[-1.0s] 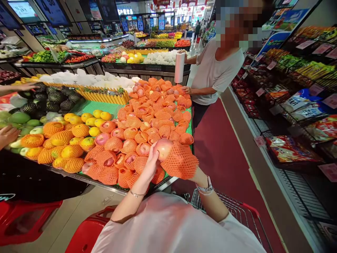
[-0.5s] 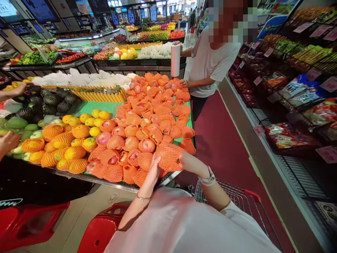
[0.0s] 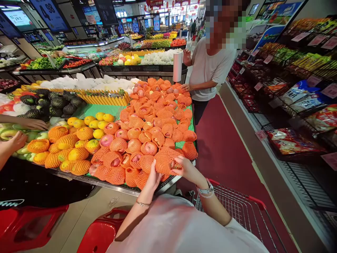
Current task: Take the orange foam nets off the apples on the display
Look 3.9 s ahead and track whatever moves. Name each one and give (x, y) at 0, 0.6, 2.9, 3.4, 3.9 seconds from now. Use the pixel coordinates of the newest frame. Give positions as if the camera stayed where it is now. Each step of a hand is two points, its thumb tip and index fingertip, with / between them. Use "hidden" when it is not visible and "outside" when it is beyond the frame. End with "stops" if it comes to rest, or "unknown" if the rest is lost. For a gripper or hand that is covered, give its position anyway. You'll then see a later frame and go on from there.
orange foam net: (166, 162) (174, 162) hidden hidden hidden
red apple: (165, 162) (176, 162) hidden hidden hidden
left hand: (156, 159)/(160, 155) (163, 159)/(166, 155) unknown
right hand: (175, 168)/(172, 167) (169, 171)/(191, 156) unknown

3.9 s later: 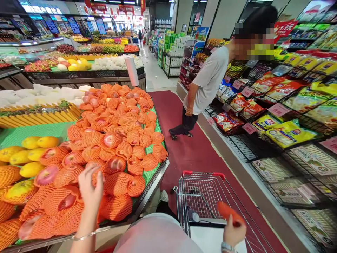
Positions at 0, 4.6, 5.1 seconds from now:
orange foam net: (230, 213) (133, 172) (130, 177)
red apple: hidden (118, 171) (124, 177)
left hand: (102, 172)/(102, 167) (119, 174)/(118, 164) (121, 181)/(121, 168)
right hand: (234, 210)/(236, 220) (147, 171)/(147, 178) unknown

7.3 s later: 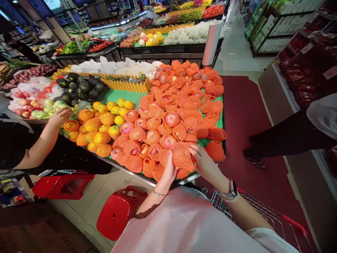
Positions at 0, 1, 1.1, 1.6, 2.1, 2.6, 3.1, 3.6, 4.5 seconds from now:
orange foam net: (182, 155) (184, 150) (189, 150) (207, 133) hidden hidden hidden hidden hidden
red apple: (181, 155) (183, 150) (188, 150) (207, 133) hidden hidden hidden hidden hidden
orange foam net: hidden hidden hidden hidden hidden outside outside outside (135, 180)
left hand: (171, 151)/(178, 148) (174, 146)/(177, 140) (180, 145)/(182, 140) (202, 134)/(197, 129) (214, 136)/(214, 130) (216, 141)/(213, 128) (213, 227)/(211, 220) (192, 220)/(189, 213) (135, 174)/(135, 169)
right hand: (197, 162)/(186, 151) (193, 160)/(190, 145) (194, 159)/(195, 143) (212, 135)/(211, 128) (208, 145)/(210, 133) outside/(241, 252) unknown

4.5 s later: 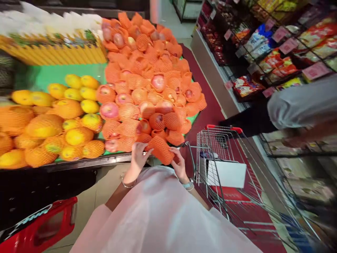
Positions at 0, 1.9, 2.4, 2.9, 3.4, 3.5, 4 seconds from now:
orange foam net: (160, 150) hidden hidden (130, 159) (128, 151) (123, 148) (114, 153)
red apple: hidden (112, 145) (119, 147) (122, 149) (126, 148) (123, 147) (116, 152)
left hand: (152, 148)/(149, 145) (115, 150)/(109, 139) (105, 147)/(117, 139) (123, 154)/(126, 140) (125, 150)/(128, 142) (117, 146)/(123, 141) (105, 151)/(121, 145)

